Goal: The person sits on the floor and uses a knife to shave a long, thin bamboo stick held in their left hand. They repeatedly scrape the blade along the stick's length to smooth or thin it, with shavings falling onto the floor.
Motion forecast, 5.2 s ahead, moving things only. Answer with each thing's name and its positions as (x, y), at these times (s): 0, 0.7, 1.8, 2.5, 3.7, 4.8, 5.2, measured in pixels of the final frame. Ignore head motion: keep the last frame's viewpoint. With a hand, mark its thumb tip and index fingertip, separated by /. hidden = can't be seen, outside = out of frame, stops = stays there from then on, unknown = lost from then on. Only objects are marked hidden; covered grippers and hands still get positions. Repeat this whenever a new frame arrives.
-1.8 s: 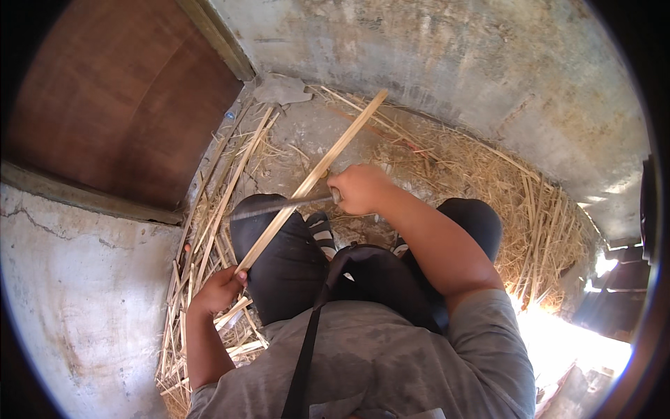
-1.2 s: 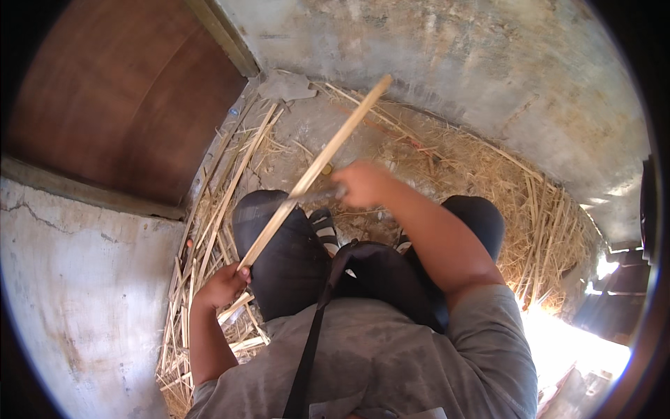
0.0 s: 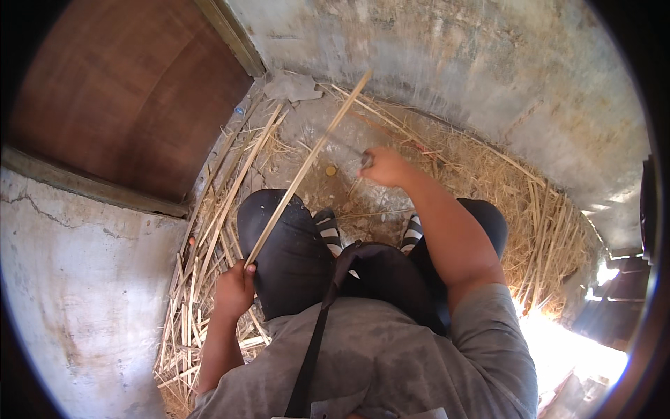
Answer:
long thin bamboo stick: (305, 169) (309, 166) (309, 168) (321, 172) stops
long-bladed knife: (341, 145) (337, 153) (332, 161) (327, 184) (337, 139) (348, 156) (353, 132)
right hand: (358, 175)/(362, 164) (359, 177)/(360, 162) (352, 180)/(355, 166) (362, 194)/(359, 177) (364, 176)/(368, 158) (366, 180)/(369, 159) (373, 163)/(380, 149)

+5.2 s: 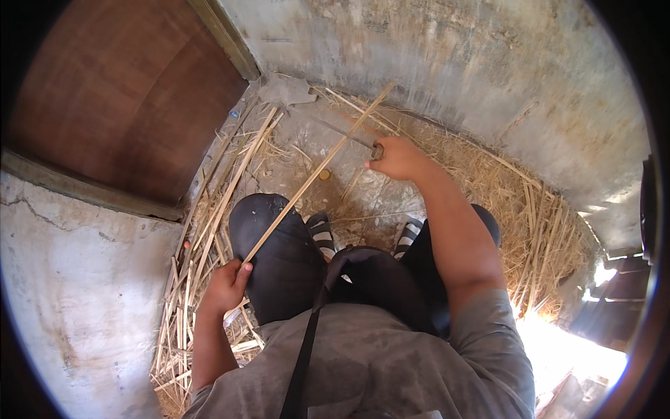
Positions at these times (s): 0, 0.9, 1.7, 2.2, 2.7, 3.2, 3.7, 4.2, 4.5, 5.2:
long thin bamboo stick: (316, 172) (304, 171) (314, 175) (316, 174) (313, 169) (311, 166) (309, 165) (307, 181) (303, 181) (309, 186)
long-bladed knife: (347, 135) (334, 162) (323, 176) (330, 174) (334, 167) (340, 154) (363, 130) (339, 158) (363, 128) (308, 176)
left hand: (249, 264)/(240, 278) (250, 264)/(241, 278) (250, 262)/(238, 275) (250, 262)/(239, 275) (249, 261)/(240, 275) (249, 258)/(240, 273) (246, 261)/(239, 275) (238, 273)/(232, 287) (236, 269)/(231, 284) (238, 273)/(227, 288)
right hand: (367, 167)/(374, 152) (357, 186)/(357, 167) (352, 193)/(353, 173) (354, 192)/(356, 175) (360, 183)/(360, 166) (364, 174)/(362, 159) (377, 160)/(379, 148) (362, 180)/(362, 163) (382, 163)/(384, 149) (358, 186)/(353, 171)

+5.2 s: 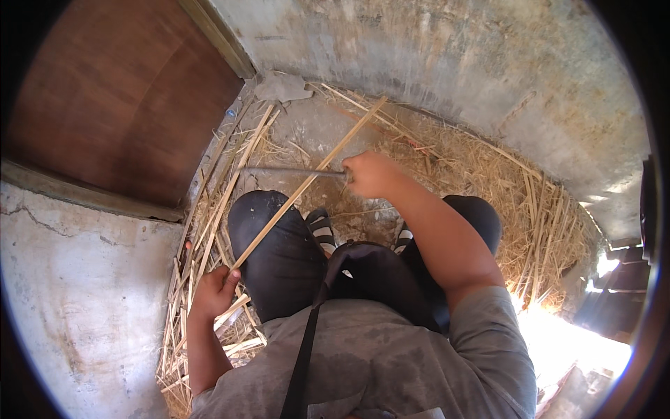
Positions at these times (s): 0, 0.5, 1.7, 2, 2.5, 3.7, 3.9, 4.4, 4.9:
long-bladed knife: (307, 172) (311, 173) (358, 137) (357, 142) (363, 132) (375, 121) (309, 173) (334, 152) (340, 149)
right hand: (357, 181)/(351, 165) (359, 178)/(356, 163) (379, 161)/(380, 149) (372, 164)/(373, 148) (372, 157)/(373, 146) (392, 144)/(392, 132) (359, 178)/(358, 165) (367, 169)/(366, 153) (366, 166)/(368, 152)

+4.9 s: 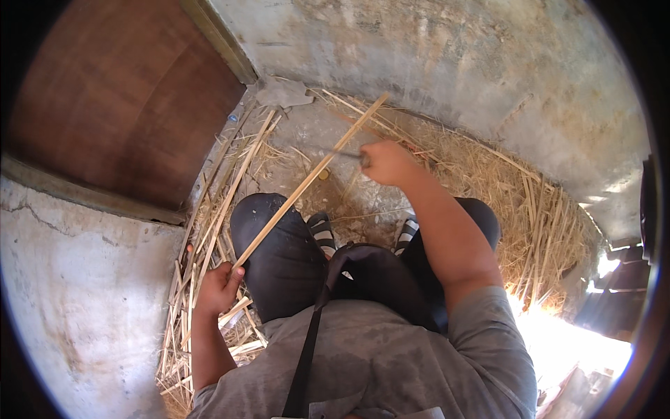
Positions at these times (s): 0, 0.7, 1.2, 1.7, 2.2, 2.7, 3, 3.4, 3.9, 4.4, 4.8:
long-bladed knife: (339, 153) (358, 143) (361, 137) (358, 144) (343, 156) (353, 149) (336, 156) (367, 132) (367, 129) (355, 136) (312, 171)
right hand: (365, 169)/(367, 156) (371, 168)/(371, 151) (370, 171)/(375, 153) (367, 168)/(371, 153) (366, 175)/(364, 160) (368, 174)/(370, 157) (372, 173)/(370, 156) (380, 160)/(383, 147) (379, 158)/(384, 145) (361, 167)/(372, 155) (353, 178)/(355, 164)

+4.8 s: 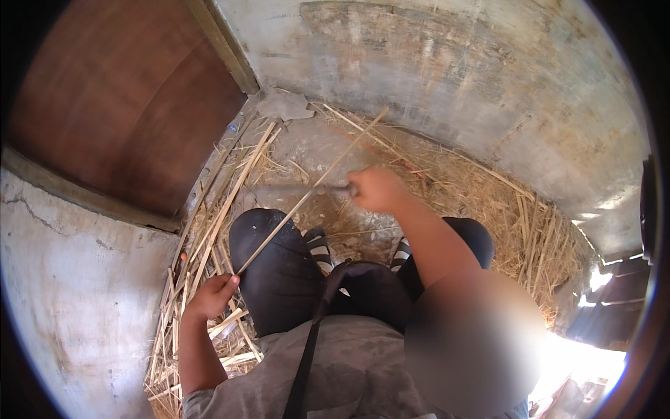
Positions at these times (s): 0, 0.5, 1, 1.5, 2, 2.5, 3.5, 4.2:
long thin bamboo stick: (311, 191) (308, 195) (311, 194) (312, 200) (312, 202) (311, 195) (302, 194) (301, 200)
long-bladed knife: (313, 188) (328, 183) (323, 186) (322, 190) (319, 187) (306, 189) (318, 185) (342, 171)
right hand: (353, 196)/(355, 182) (360, 192)/(361, 177) (361, 196)/(361, 179) (371, 193)/(371, 180) (371, 191)/(369, 178) (356, 196)/(354, 183) (356, 201)/(356, 186) (355, 197)/(358, 181)

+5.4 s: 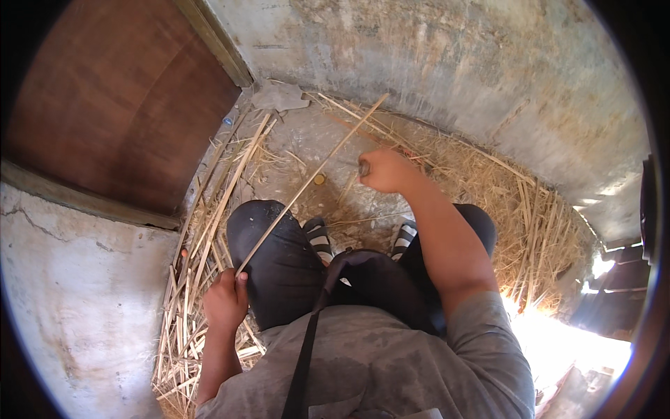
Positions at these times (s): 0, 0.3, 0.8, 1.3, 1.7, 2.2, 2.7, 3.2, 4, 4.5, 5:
long-bladed knife: (341, 160) (340, 153) (329, 148) (323, 154) (337, 152) (339, 148) (351, 133) (319, 172) (319, 150) (324, 156) (314, 158)
right hand: (362, 181)/(363, 167) (359, 181)/(360, 168) (358, 181)/(359, 166) (355, 183)/(355, 168) (358, 179)/(358, 165) (354, 177)/(359, 164) (361, 168)/(372, 154) (336, 192)/(345, 177) (355, 177)/(352, 165) (356, 181)/(348, 169) (356, 185)/(351, 173)

